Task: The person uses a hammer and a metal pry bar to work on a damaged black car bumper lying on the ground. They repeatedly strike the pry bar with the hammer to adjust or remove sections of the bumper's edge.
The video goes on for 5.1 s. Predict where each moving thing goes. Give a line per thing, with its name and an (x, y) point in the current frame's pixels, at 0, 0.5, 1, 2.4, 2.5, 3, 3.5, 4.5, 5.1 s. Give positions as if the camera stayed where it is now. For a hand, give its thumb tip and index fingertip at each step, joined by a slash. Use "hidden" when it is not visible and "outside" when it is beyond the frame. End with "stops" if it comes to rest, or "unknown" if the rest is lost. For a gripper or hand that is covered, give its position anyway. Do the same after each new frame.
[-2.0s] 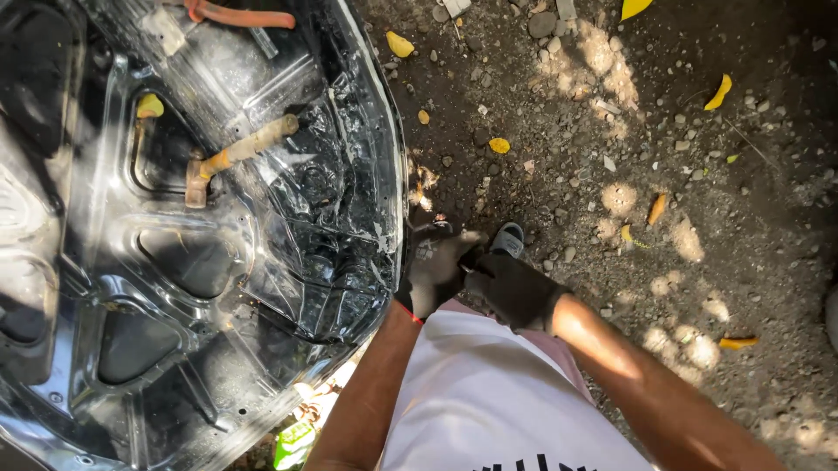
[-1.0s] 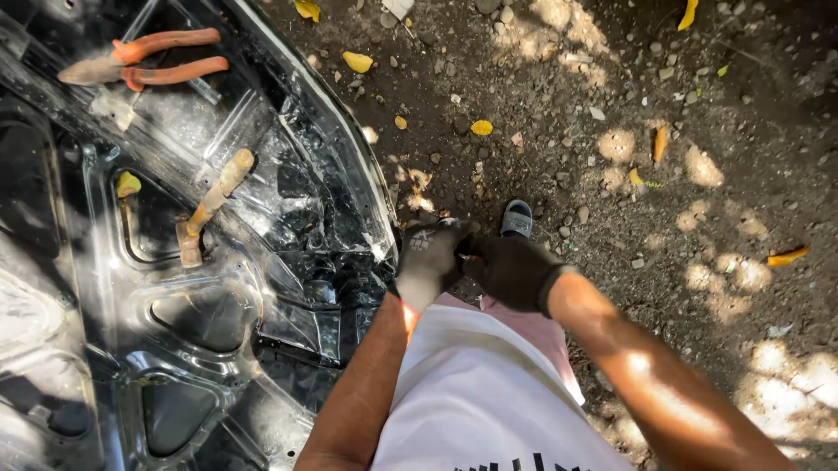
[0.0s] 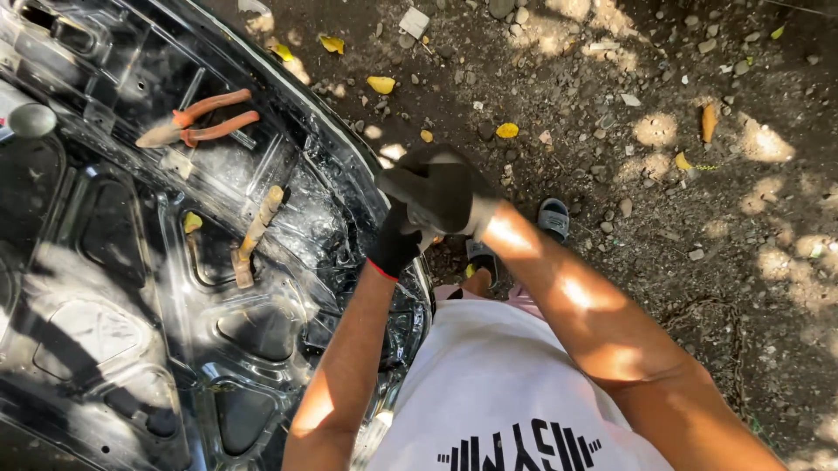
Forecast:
metal pry bar with reddish handle: hidden hidden hidden (448, 259) (448, 264) (461, 258) (468, 240) (442, 242) (445, 229)
left hand: (440, 226)/(438, 193) (429, 202)/(424, 184) (471, 225)/(474, 221) (422, 244)/(419, 241) (425, 239)/(427, 236) (426, 241)/(414, 236) (416, 242)/(423, 234) (425, 232)/(426, 234) (419, 231)/(413, 232)
right hand: (385, 179)/(396, 199) (373, 166)/(370, 167) (462, 217)/(465, 233) (467, 266)/(478, 273) (460, 274)/(474, 281) (484, 284)/(487, 270) (493, 254)/(492, 248) (452, 242)/(473, 228) (460, 232)/(488, 224)

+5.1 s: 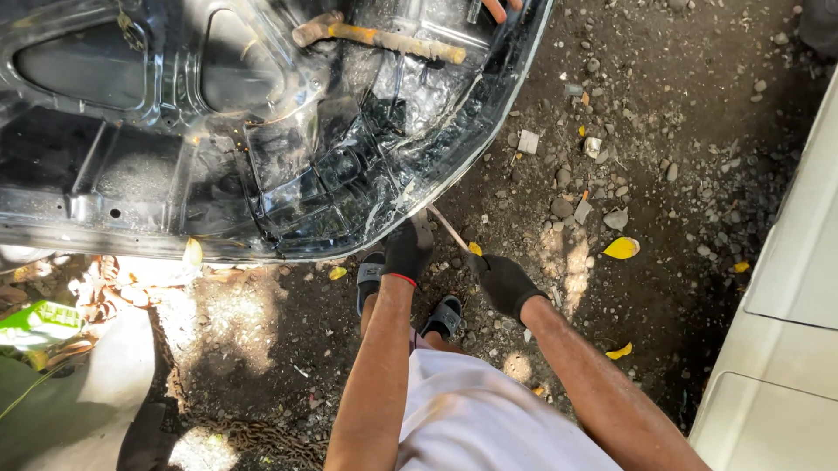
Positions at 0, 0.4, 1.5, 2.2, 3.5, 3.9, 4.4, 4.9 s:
metal pry bar with reddish handle: (461, 242) (463, 238) (477, 227) (476, 227) (466, 248) (462, 252) (462, 261) (453, 266)
left hand: (425, 215)/(415, 208) (415, 219)/(409, 202) (421, 212)/(415, 206) (422, 212)/(413, 202) (424, 221)/(417, 201) (424, 221)/(415, 204) (429, 235)/(417, 196) (418, 253)/(402, 222)
right hand: (472, 257)/(480, 277) (477, 255)/(480, 265) (496, 240)/(504, 246) (491, 233)/(506, 246) (470, 270)/(475, 276) (466, 271)/(472, 279) (467, 280)/(466, 287) (456, 288)/(454, 291)

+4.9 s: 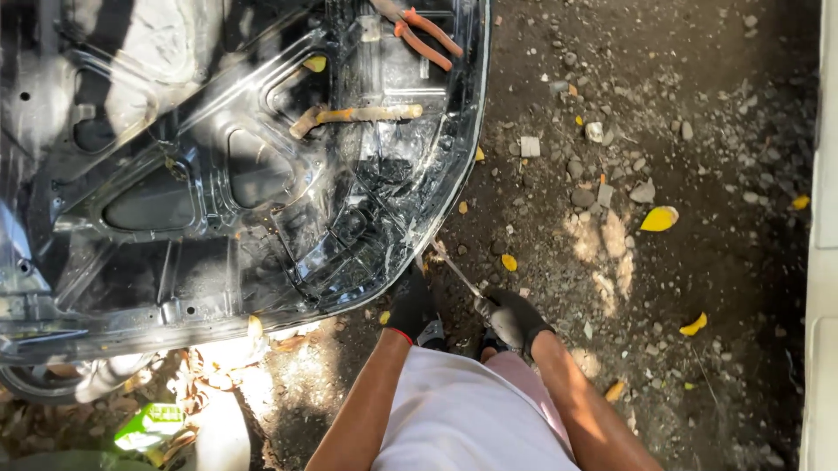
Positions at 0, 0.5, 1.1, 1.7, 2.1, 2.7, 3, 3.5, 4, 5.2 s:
metal pry bar with reddish handle: (469, 284) (457, 291) (463, 268) (453, 270) (447, 273) (460, 281) (458, 277) (451, 264) (447, 264) (449, 272)
left hand: (439, 282)/(418, 260) (437, 283)/(432, 260) (436, 277)/(421, 257) (423, 255)/(406, 245) (414, 251)/(404, 241) (411, 248)/(399, 239) stops
right hand: (477, 303)/(478, 306) (461, 305)/(462, 314) (472, 286)/(474, 296) (467, 268)/(473, 281) (457, 285)/(472, 298) (465, 307)/(474, 299) (467, 304)/(471, 294) (466, 275)/(476, 281) (461, 268)/(466, 280) (454, 288)/(463, 296)

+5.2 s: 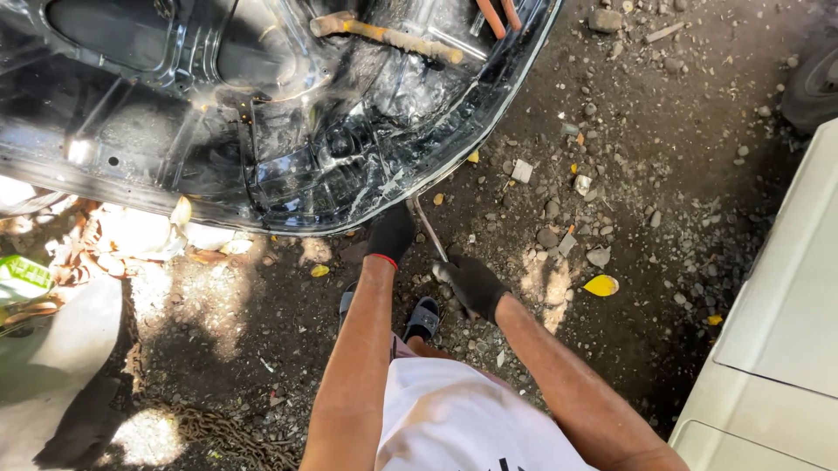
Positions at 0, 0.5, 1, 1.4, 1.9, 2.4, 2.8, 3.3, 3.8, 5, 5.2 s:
metal pry bar with reddish handle: (440, 249) (450, 246) (454, 242) (447, 247) (446, 244) (447, 255) (449, 253) (454, 245) (467, 245) (448, 250) (448, 246)
left hand: (407, 210)/(402, 196) (409, 211)/(405, 199) (414, 208)/(411, 197) (414, 206)/(412, 194) (419, 213)/(417, 209) (422, 208)/(417, 199) (423, 208)/(419, 202) (424, 207)/(415, 200) (427, 208)/(421, 200) (424, 203)/(417, 197) (423, 201)/(418, 198)
right hand: (438, 266)/(441, 278) (458, 254)/(460, 272) (464, 250)/(464, 266) (452, 255)/(451, 273) (465, 247)/(462, 267) (437, 277)/(443, 276) (443, 283)/(444, 271) (463, 253)/(453, 261) (476, 246)/(470, 262) (436, 272)/(440, 273) (440, 272)/(442, 272)

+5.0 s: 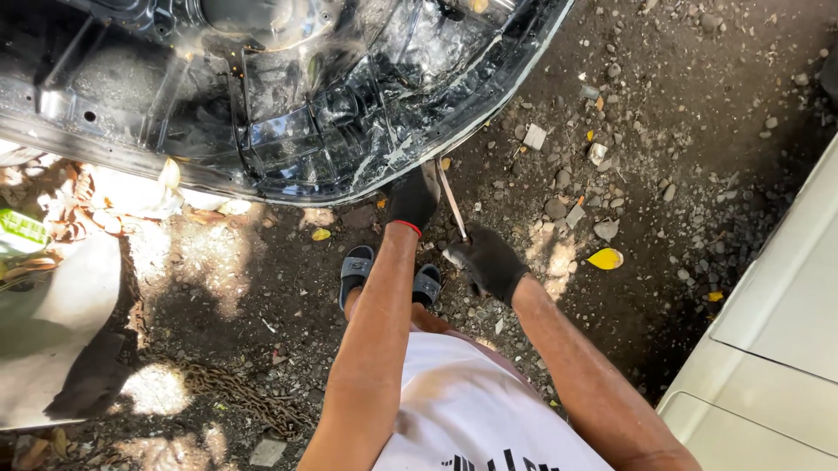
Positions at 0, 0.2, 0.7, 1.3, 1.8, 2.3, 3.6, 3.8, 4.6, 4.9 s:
metal pry bar with reddish handle: (460, 224) (460, 219) (473, 196) (476, 190) (479, 189) (475, 199) (457, 198) (467, 193) hidden hidden
left hand: (432, 169)/(425, 162) (431, 167)/(426, 163) (431, 173)/(432, 159) (433, 174)/(433, 166) (421, 178)/(416, 160) (422, 183)/(416, 167) (428, 182)/(421, 163) (428, 183)/(424, 163) (446, 172)/(421, 130) (439, 171)/(418, 153)
right hand: (446, 248)/(450, 248) (451, 248)/(452, 247) (492, 213)/(498, 218) (491, 202)/(500, 212) (497, 202)/(499, 204) (485, 215)/(492, 222) (475, 219)/(478, 242) (481, 211)/(496, 226) (523, 310)/(527, 316) (542, 312)/(543, 322)

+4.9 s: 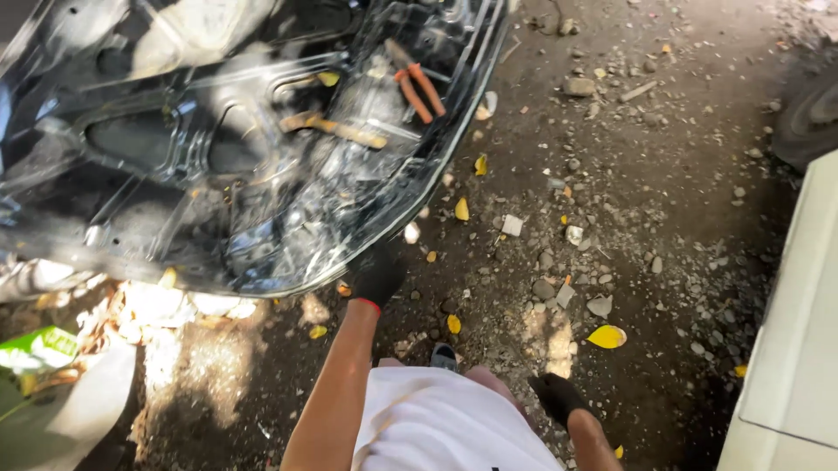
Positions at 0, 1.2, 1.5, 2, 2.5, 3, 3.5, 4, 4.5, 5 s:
metal pry bar with reddish handle: hidden (426, 287) (421, 292) (430, 282) (420, 286) (408, 284) (423, 292) (412, 289) (396, 282) (396, 286)
left hand: (402, 256)/(385, 245) (371, 278)/(352, 262) (381, 275)/(362, 254) (413, 267)/(401, 231) (400, 268)/(391, 240) (394, 275)/(381, 242) (393, 270)/(378, 248) stops
right hand: (528, 377)/(535, 388) (449, 310)/(442, 306) (430, 307)/(432, 301) (437, 305)/(440, 300) (421, 310)/(427, 308) (414, 305)/(400, 302) (438, 303)/(423, 307) (423, 301)/(408, 307) (402, 298)/(393, 305) (390, 304)/(390, 311)

